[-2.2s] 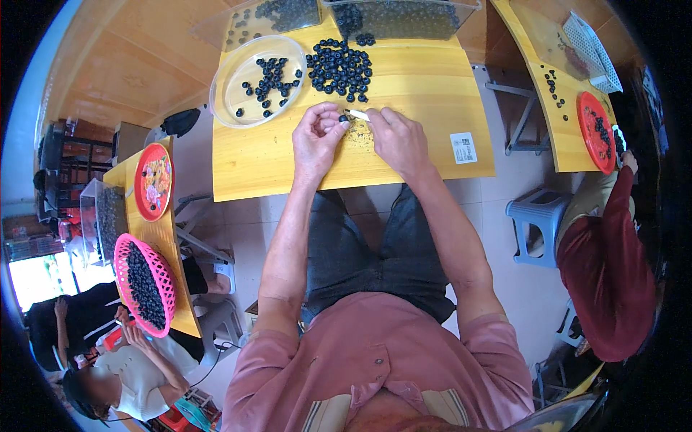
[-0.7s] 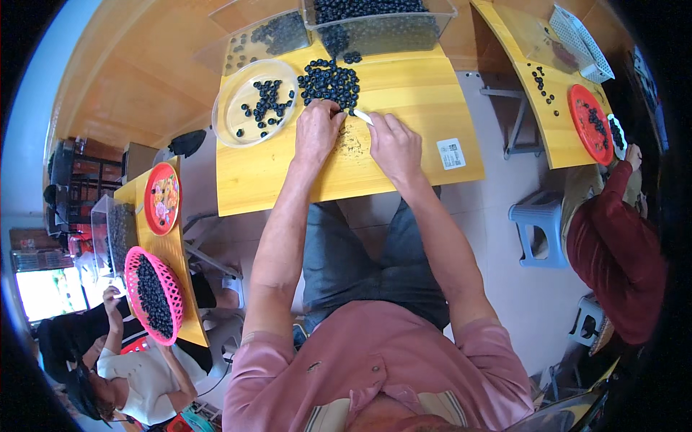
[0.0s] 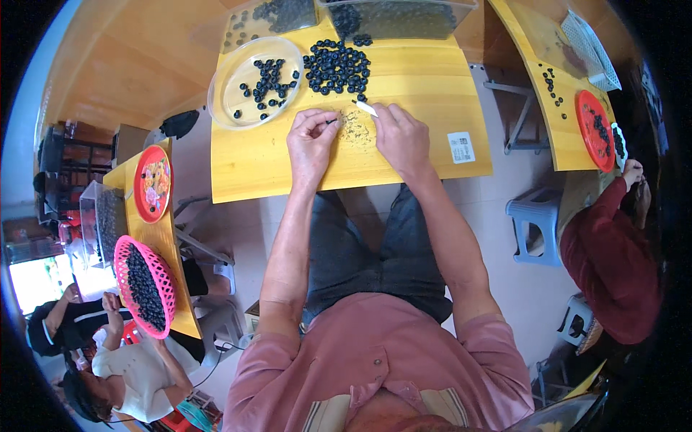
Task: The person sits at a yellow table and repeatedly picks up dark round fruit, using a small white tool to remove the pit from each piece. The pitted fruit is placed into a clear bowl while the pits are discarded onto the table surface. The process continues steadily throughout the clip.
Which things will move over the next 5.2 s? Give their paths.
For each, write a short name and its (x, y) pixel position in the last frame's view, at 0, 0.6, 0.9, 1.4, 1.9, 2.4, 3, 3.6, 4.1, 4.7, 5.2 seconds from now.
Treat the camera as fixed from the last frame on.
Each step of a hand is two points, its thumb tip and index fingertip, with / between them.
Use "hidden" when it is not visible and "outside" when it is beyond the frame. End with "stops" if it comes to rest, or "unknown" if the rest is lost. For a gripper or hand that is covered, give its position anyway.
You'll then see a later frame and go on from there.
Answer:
small white tool: (365, 108) (365, 109) (364, 110) (352, 122) (351, 121) (358, 114) (364, 106) (396, 99) (380, 111) (363, 122) (363, 121)
dark round fruit: (330, 122) (324, 126) (332, 118) (336, 120) (337, 120) (335, 118) (253, 93) hidden hidden hidden hidden
dark round fruit: hidden hidden hidden hidden hidden hidden hidden (353, 94) (339, 114) (346, 118) (348, 118)
left hand: (337, 124)/(334, 114) (337, 123)/(335, 115) (338, 122)/(334, 111) (340, 124)/(330, 107) (341, 125)/(330, 107) (339, 124)/(335, 112) (258, 97)/(256, 85) (365, 98)/(351, 92) (345, 119)/(339, 110) (350, 123)/(342, 106) (350, 124)/(342, 106)
right hand: (377, 117)/(376, 109) (374, 120)/(373, 109) (374, 120)/(372, 110) (367, 129)/(363, 118) (365, 129)/(362, 119) (375, 126)/(370, 116) (378, 116)/(376, 105) (400, 111)/(403, 101) (390, 123)/(391, 114) (379, 132)/(375, 121) (379, 131)/(374, 121)

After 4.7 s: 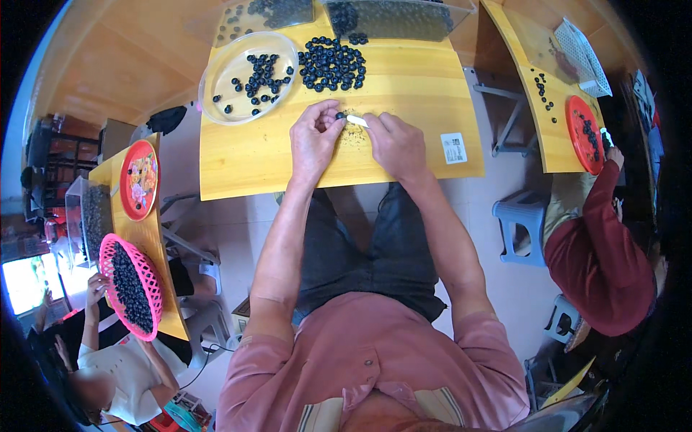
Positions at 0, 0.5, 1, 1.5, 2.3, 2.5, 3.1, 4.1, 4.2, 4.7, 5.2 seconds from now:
dark round fruit: hidden hidden hidden hidden (318, 94) (314, 96) (335, 113) stops
left hand: (344, 121)/(337, 103) (344, 122)/(336, 103) (340, 119)/(337, 110) (301, 92)/(306, 79) (315, 100)/(315, 92) (316, 101)/(312, 93) (338, 118)/(331, 108) (339, 122)/(330, 104) (339, 122)/(330, 104) (339, 120)/(336, 109) (340, 120)/(332, 111)

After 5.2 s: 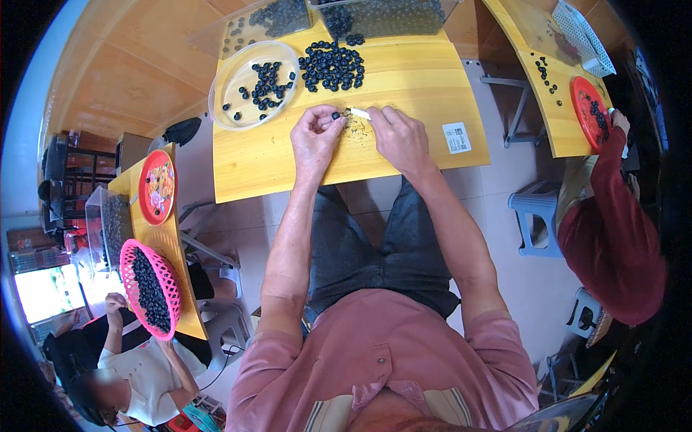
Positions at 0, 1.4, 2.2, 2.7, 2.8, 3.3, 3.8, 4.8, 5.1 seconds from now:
small white tool: (360, 112) (359, 112) (361, 111) (358, 110) (357, 111) (363, 108) (373, 106) (374, 117) (363, 118)
dark round fruit: hidden hidden hidden (312, 100) (313, 100) (320, 103) (320, 100) (329, 108) (321, 109)
left hand: (343, 119)/(335, 111) (344, 121)/(335, 106) (309, 97)/(308, 85) (316, 100)/(309, 96) (318, 102)/(311, 99) (327, 105)/(319, 98) (329, 102)/(323, 98) (333, 111)/(330, 104) (325, 112)/(320, 106)

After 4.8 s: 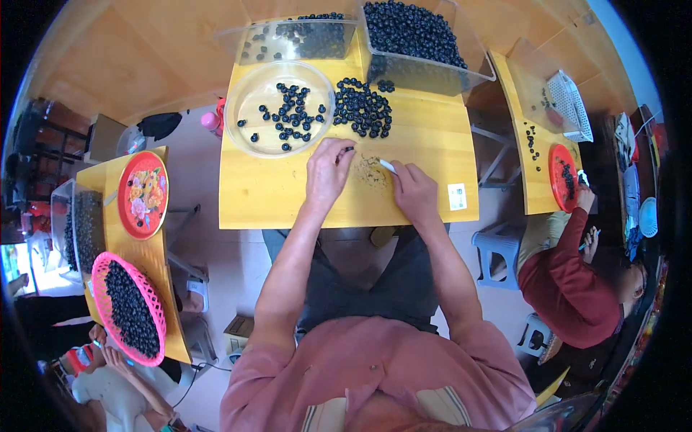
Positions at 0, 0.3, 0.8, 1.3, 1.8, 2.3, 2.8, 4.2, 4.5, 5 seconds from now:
small white tool: (387, 165) (378, 165) (374, 168) (370, 171) (368, 170) (375, 163) (376, 160) (372, 166) stops
dark round fruit: (348, 149) (340, 148) (350, 164) (355, 167) (356, 167) (355, 164) hidden hidden hidden hidden
left hand: (352, 153)/(350, 145) (342, 151)/(339, 144) (353, 169)/(346, 157) (357, 173)/(351, 157) (357, 172)/(349, 157) (355, 171)/(354, 163) (338, 134)/(343, 124) (354, 167)/(347, 154) stops
right hand: (394, 173)/(394, 165) (387, 175)/(388, 164) (389, 180)/(384, 165) (384, 181)/(381, 168) (384, 180)/(380, 168) (388, 175)/(384, 164) (389, 172)/(386, 163) (386, 177)/(383, 168) stops

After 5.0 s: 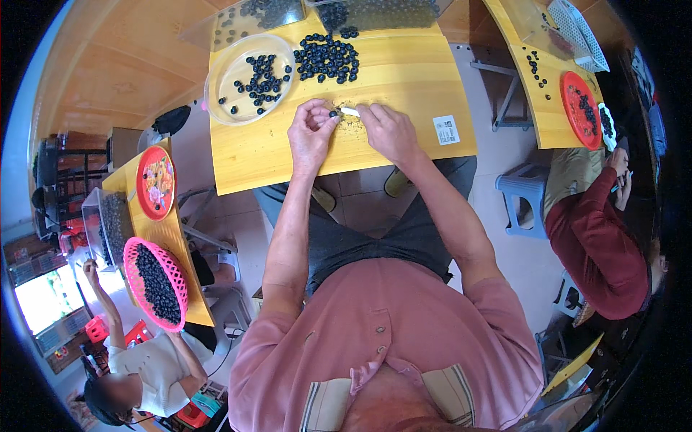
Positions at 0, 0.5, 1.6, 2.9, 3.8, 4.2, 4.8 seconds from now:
dark round fruit: hidden hidden hidden (322, 98) (334, 111) (334, 112) (289, 96)
left hand: (337, 118)/(324, 102) (338, 119)/(325, 104) (324, 117)/(321, 109) (328, 104)/(319, 96) (337, 117)/(329, 102) (337, 117)/(327, 102) (292, 101)/(288, 93)

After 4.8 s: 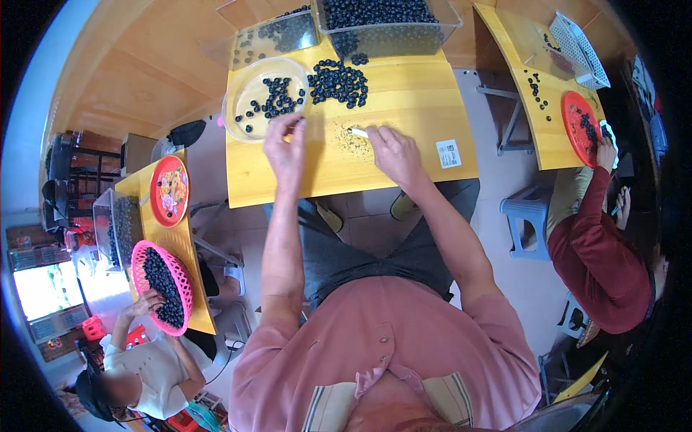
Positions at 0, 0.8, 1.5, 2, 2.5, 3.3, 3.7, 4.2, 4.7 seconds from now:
dark round fruit: hidden (341, 109) (335, 129) (346, 133) (345, 133) (340, 134) (337, 132) (343, 134) (344, 135)
left hand: (304, 123)/(301, 116) (344, 113)/(335, 109) (338, 133)/(335, 125) (348, 137)/(342, 126) (348, 138)/(340, 125) (345, 138)/(340, 130) (340, 136)/(337, 127) (345, 138)/(341, 128) (347, 139)/(340, 126)

